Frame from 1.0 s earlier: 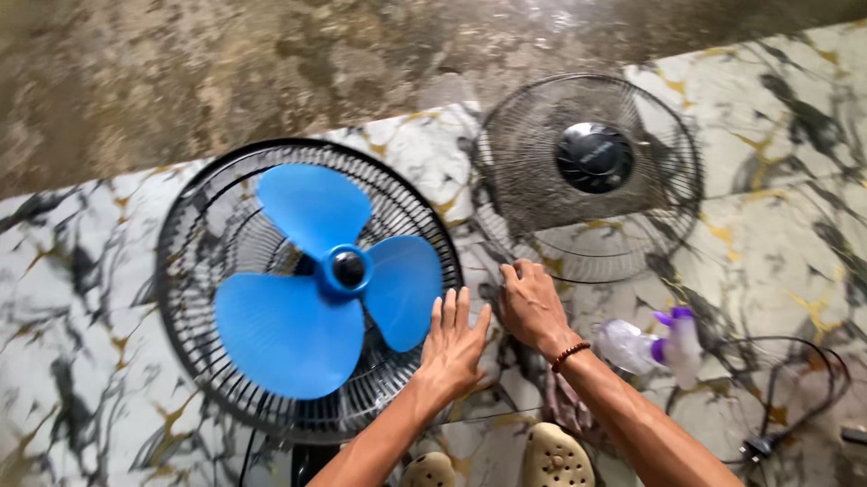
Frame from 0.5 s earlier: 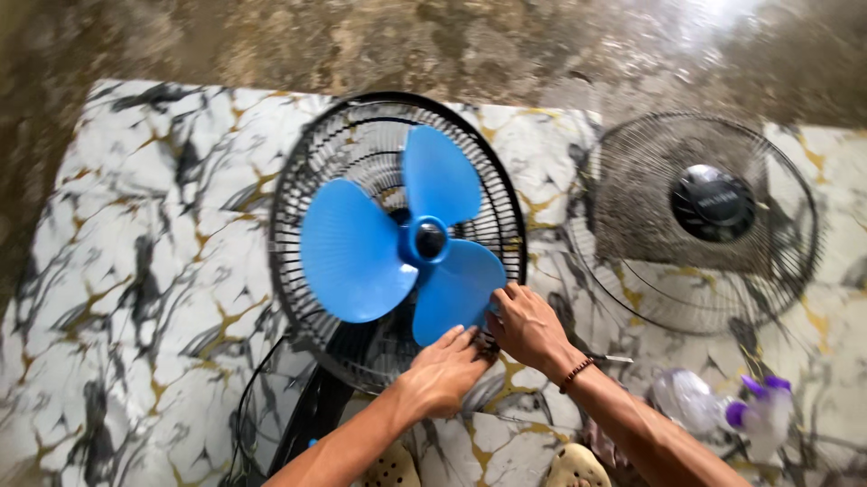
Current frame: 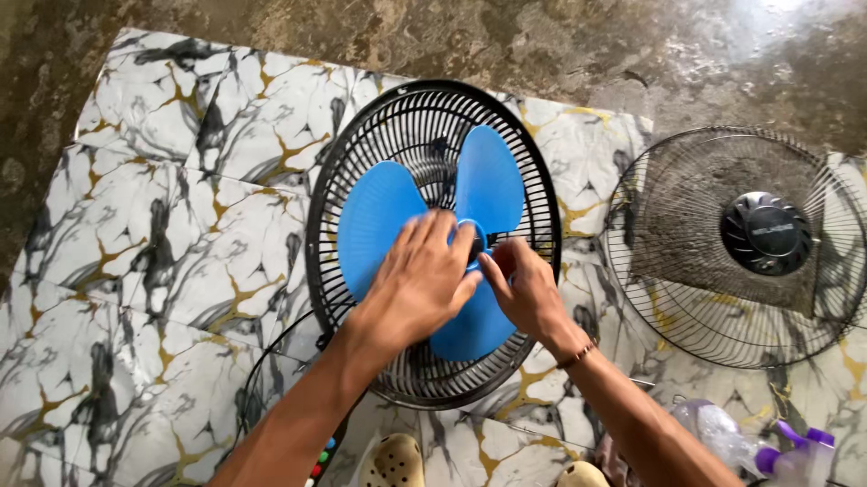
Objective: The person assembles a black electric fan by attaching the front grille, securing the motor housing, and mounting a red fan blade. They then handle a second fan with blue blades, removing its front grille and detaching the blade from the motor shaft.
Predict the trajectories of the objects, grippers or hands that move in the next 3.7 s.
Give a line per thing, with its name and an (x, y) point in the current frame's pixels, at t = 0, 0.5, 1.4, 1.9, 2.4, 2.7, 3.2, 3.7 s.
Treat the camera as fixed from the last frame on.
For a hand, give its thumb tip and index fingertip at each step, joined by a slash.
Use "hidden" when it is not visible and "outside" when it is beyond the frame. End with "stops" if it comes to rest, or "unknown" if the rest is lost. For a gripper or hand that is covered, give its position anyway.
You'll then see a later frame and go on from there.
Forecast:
black blade locking cap: (475, 245) (479, 247) (474, 248) (475, 245) (477, 247) (475, 244) (478, 247) (499, 262)
left hand: (472, 289)/(462, 242) (459, 262)/(457, 212) stops
right hand: (482, 261)/(496, 257) (468, 250)/(492, 245) (467, 270)/(474, 231) (478, 249)/(488, 224) (472, 269)/(486, 235) (471, 270)/(494, 232) (473, 267)/(491, 244) (487, 271)/(511, 273)

